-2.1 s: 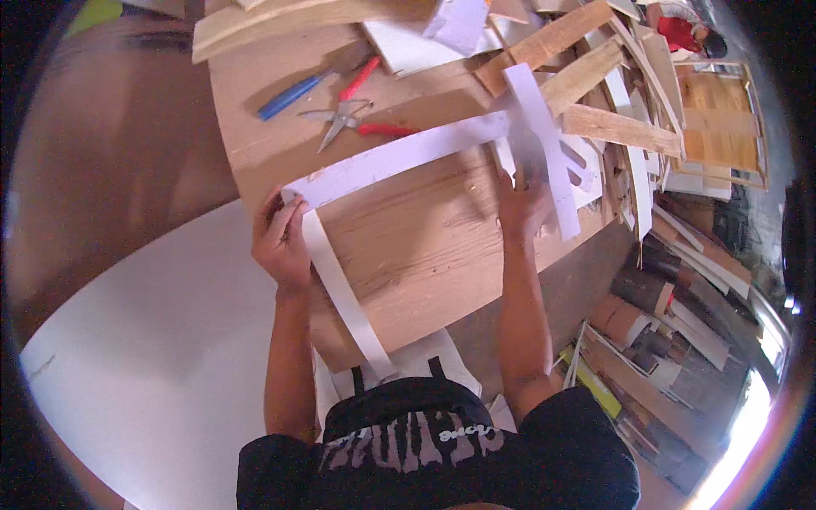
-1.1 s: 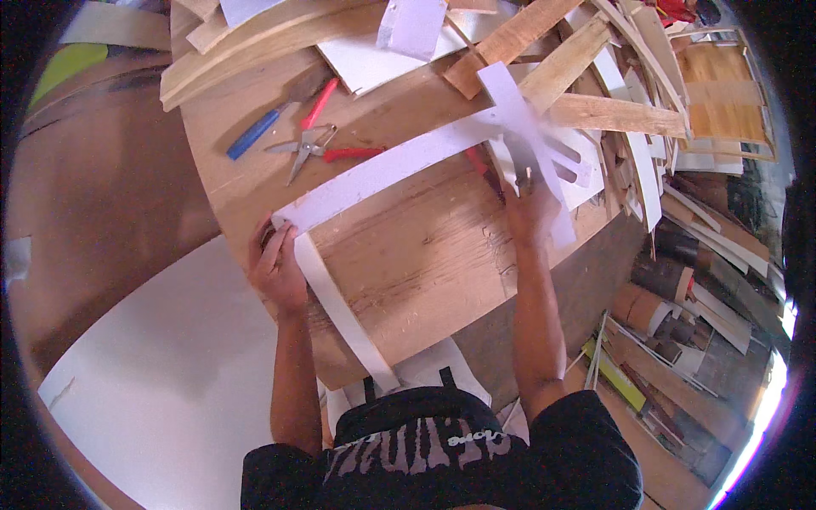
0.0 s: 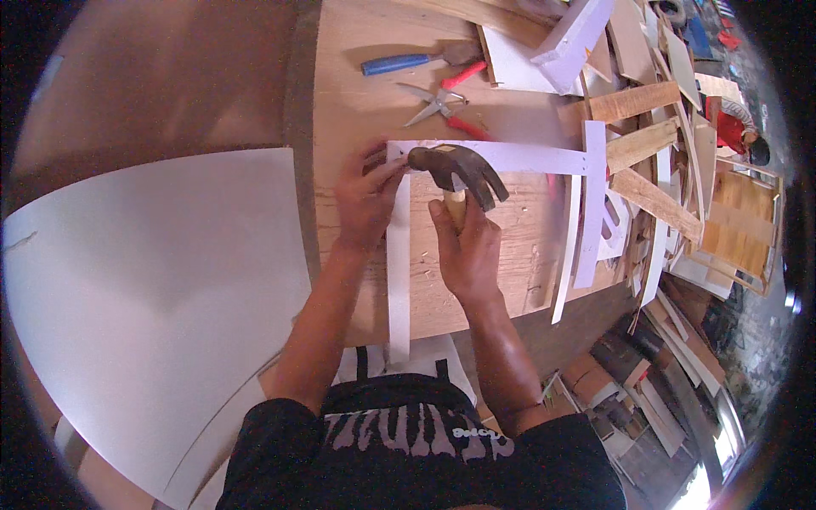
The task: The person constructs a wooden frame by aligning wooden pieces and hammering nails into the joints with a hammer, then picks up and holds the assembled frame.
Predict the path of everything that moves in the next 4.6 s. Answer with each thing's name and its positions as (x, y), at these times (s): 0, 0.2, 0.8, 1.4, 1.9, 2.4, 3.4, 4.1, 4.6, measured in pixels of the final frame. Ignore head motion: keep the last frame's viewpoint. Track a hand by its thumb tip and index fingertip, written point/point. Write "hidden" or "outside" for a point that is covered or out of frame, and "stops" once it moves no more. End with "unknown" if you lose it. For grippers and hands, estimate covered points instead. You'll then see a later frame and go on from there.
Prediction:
claw hammer with wooden handle: (456, 189) (455, 197) (445, 201) (487, 204) (489, 163) (471, 133) (487, 296) (552, 299) (561, 294)
white wooden frame: (500, 156) (496, 156) (496, 154) (493, 155) (491, 155) (496, 150) (506, 155) (517, 158) (502, 144)
left hand: (404, 170)/(402, 157) (403, 169)/(404, 157) (404, 173)/(403, 165) (389, 218)/(369, 187) (414, 321)/(385, 301) (412, 309)/(385, 291) (396, 327)/(371, 305) (463, 335)/(452, 314) (410, 328)/(377, 318)
right hand: (435, 206)/(451, 193) (432, 209)/(443, 204) (426, 216)/(439, 199) (451, 217)/(469, 223) (467, 180)/(480, 149) (462, 165)/(473, 124) (485, 312)/(495, 302) (545, 309)/(555, 300) (549, 306)/(554, 299)

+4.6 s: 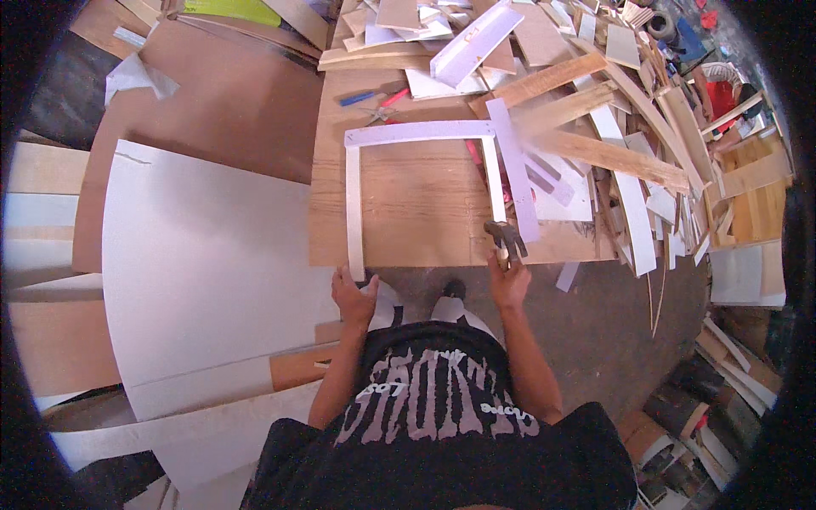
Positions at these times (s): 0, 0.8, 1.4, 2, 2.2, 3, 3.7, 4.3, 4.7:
claw hammer with wooden handle: (505, 245) (399, 197) (398, 169) (373, 154) (373, 150) (379, 151) (384, 153) (381, 157) (375, 155)
left hand: (373, 279)/(347, 262) (353, 160)/(347, 164) (360, 158)/(356, 161) (360, 157)/(357, 156) (361, 157)/(358, 155) (365, 159)/(364, 159) stops
right hand: (492, 255)/(503, 255) (384, 203)/(394, 205) (382, 177)/(393, 181) (365, 162)/(376, 160) (362, 160)/(374, 155) (360, 156)/(372, 152) (366, 162)/(376, 159) (362, 162)/(375, 161) (370, 163)/(376, 163)

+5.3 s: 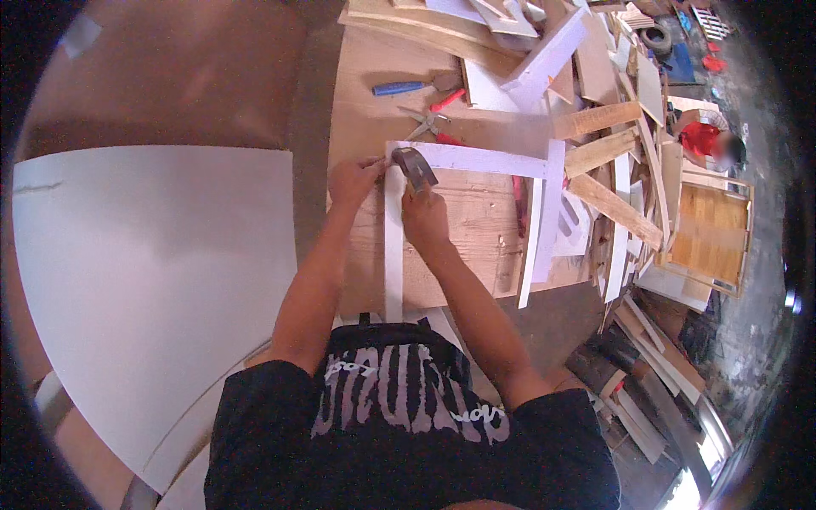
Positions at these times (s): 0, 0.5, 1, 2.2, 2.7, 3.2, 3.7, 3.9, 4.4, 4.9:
claw hammer with wooden handle: (416, 176) (415, 171) (415, 168) (427, 160) (452, 239) (463, 235) (467, 246) stops
white wooden frame: (469, 158) (463, 159) (470, 160) (472, 162) (471, 160) (474, 160) (472, 154) (475, 156) (460, 153) (420, 157)
long lavender wooden strip: (551, 210) (551, 210) (551, 210) (551, 210) (551, 210) (551, 210) (545, 210) (537, 203) (528, 207) (528, 207)
left hand: (383, 163)/(373, 163) (385, 164)/(373, 165) (388, 165)/(378, 163) (391, 173)/(383, 165) (401, 227)/(380, 195) (391, 288)/(366, 260) (373, 295)/(344, 285) (386, 283)/(360, 267) (369, 281)/(345, 262) (347, 304)/(317, 284)
right hand: (404, 193)/(407, 190) (401, 188)/(415, 174) (408, 183)/(414, 178) (410, 182)/(417, 181) (440, 242)/(452, 231) (453, 245)/(465, 227) (509, 264)/(530, 253) (518, 256)/(537, 249) (492, 267)/(510, 257) (477, 274)/(494, 261)

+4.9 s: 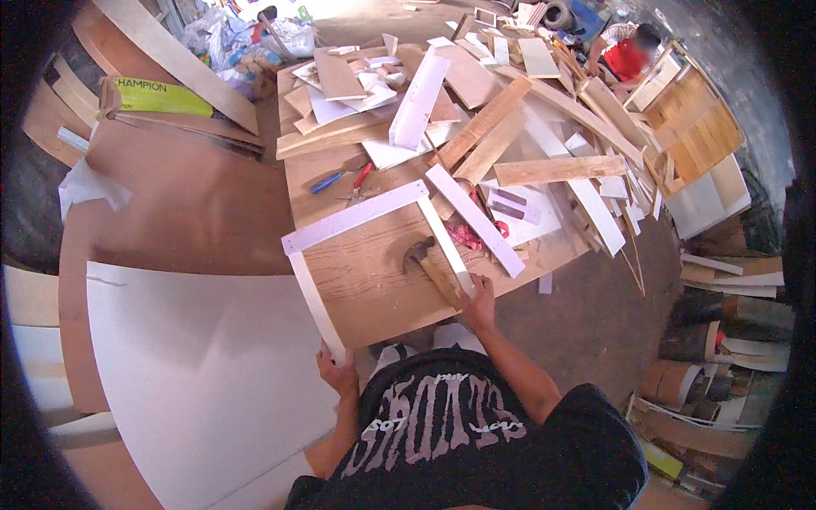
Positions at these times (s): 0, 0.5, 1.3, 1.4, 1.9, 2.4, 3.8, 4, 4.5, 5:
claw hammer with wooden handle: (428, 268) (428, 268) (428, 268) (428, 268) (428, 268) (428, 268) (407, 231) stops
white wooden frame: (354, 215) (370, 210) (353, 209) (352, 211) (361, 194) (369, 190) stops
long lavender wooden strip: (476, 219) (476, 219) (476, 219) (476, 219) (476, 219) (476, 219) (449, 236) (427, 266) (409, 311) (414, 304)
left hand: (351, 350)/(323, 339) (356, 343)/(333, 330) (344, 341)/(318, 333) (346, 346)/(318, 338) (350, 323)/(325, 312) (350, 312)/(325, 301) (399, 246)/(386, 239) (352, 289)/(344, 284) (347, 337)/(338, 335) (349, 334)/(341, 330)
right hand: (461, 293)/(472, 275) (467, 289)/(478, 270) (454, 283)/(463, 264) (452, 284)/(462, 266) (456, 268)/(469, 251) (463, 265)/(478, 247) (496, 281)/(499, 254) (485, 288)/(480, 262) (462, 300)/(447, 281) (480, 276)/(486, 264)

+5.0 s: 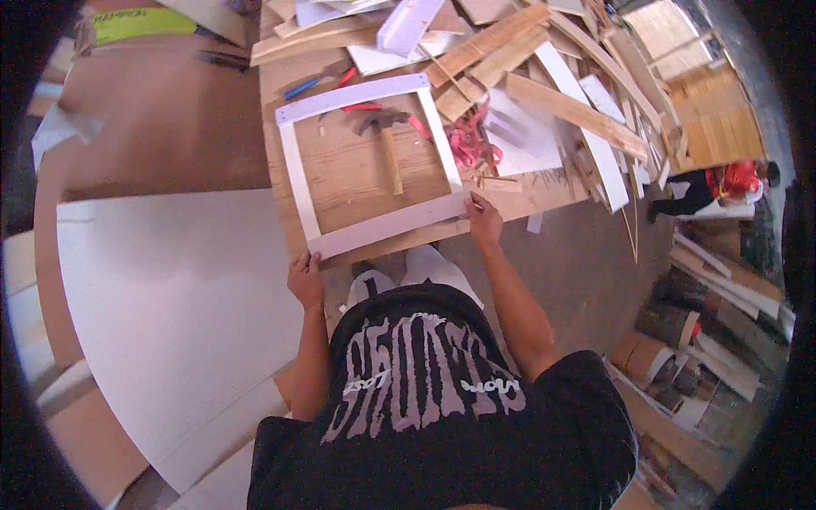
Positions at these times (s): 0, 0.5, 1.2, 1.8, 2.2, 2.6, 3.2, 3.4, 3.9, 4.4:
left hand: (316, 253)/(309, 249) (313, 254)/(305, 252) (309, 257)/(305, 253) (314, 251)/(305, 243) (320, 240)/(308, 227) (418, 213)/(415, 200) (427, 195)/(426, 184) (428, 194)/(427, 188) (454, 184)/(449, 169) (480, 196)/(477, 181)
right hand: (465, 203)/(474, 192) (467, 210)/(473, 202) (466, 211)/(470, 204) (467, 209)/(473, 200) (484, 213)/(493, 201) (476, 205)/(476, 195) (436, 176)/(431, 169) (442, 174)/(435, 167) (510, 180)/(508, 170) (494, 195)/(493, 187)

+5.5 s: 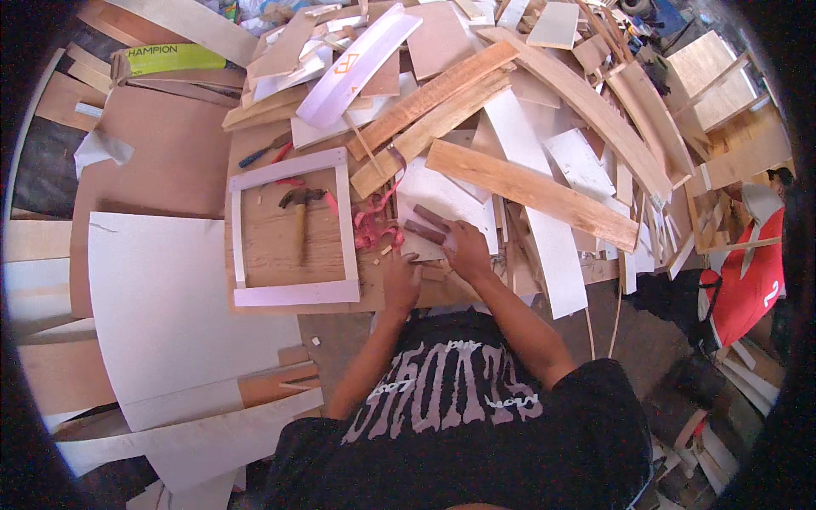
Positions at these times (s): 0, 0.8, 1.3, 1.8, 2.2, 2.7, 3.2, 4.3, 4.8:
small metal nail: hidden hidden (494, 273) (462, 288) (379, 307) (379, 289) (373, 293) (362, 285) (360, 287)
left hand: (419, 269)/(415, 256) (410, 271)/(409, 258) (469, 292)/(471, 282) (434, 300)/(436, 286) (379, 314)/(377, 304) (362, 303)/(353, 273) (356, 304)/(353, 276) (354, 293)/(354, 275) (358, 289)/(356, 282)
right hand: (444, 249)/(447, 221) (457, 260)/(460, 245) (492, 275)/(496, 271) (465, 288)/(469, 284) (380, 313)/(382, 304) (382, 291)/(388, 287) (375, 296)/(381, 291) (365, 289)/(367, 283) (362, 294)/(364, 287)

